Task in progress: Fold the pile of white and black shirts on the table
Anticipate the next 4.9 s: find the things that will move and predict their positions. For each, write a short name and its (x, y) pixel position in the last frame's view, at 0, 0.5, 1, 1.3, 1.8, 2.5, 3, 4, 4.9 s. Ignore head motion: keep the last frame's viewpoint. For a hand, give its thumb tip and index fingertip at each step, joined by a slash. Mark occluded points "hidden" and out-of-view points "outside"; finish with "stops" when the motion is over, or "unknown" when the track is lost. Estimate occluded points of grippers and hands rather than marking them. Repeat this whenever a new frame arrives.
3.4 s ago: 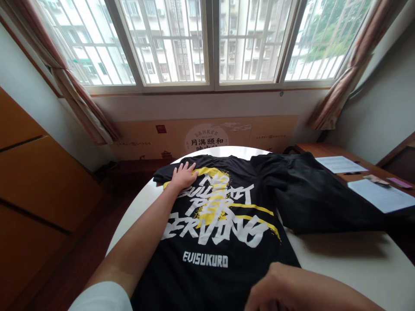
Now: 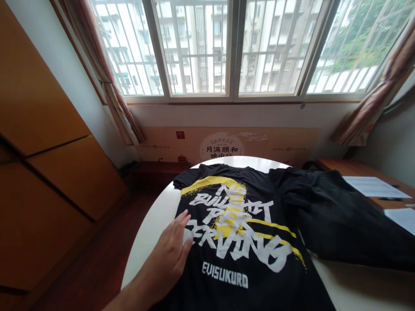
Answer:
left hand: (189, 239)/(193, 214) (157, 276)/(157, 240) (158, 271)/(177, 250) (159, 268)/(180, 244) (171, 276)/(167, 240) (166, 256)/(164, 236) unknown

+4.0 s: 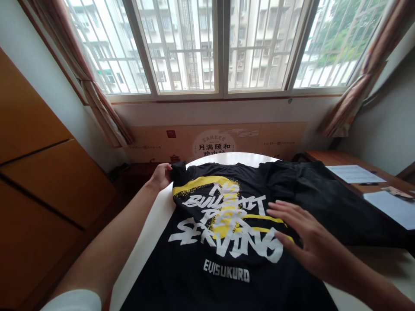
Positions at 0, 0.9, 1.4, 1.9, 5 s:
left hand: (174, 168)/(171, 167) (202, 169)/(201, 165) (218, 169)/(215, 163) (218, 167)/(214, 160) (247, 167)/(240, 169)
right hand: (275, 232)/(265, 212) (301, 166)/(301, 170) (241, 172)/(243, 164) (240, 169)/(245, 164) (252, 242)/(245, 218)

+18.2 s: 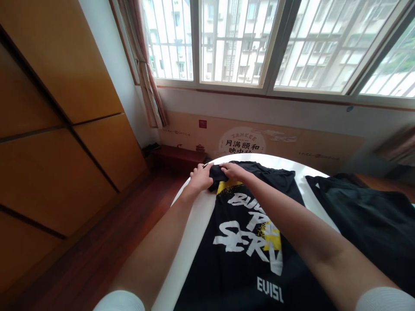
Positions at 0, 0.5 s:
left hand: (211, 180)/(212, 166) (219, 176)/(214, 167)
right hand: (222, 168)/(219, 167) (226, 168)/(229, 158)

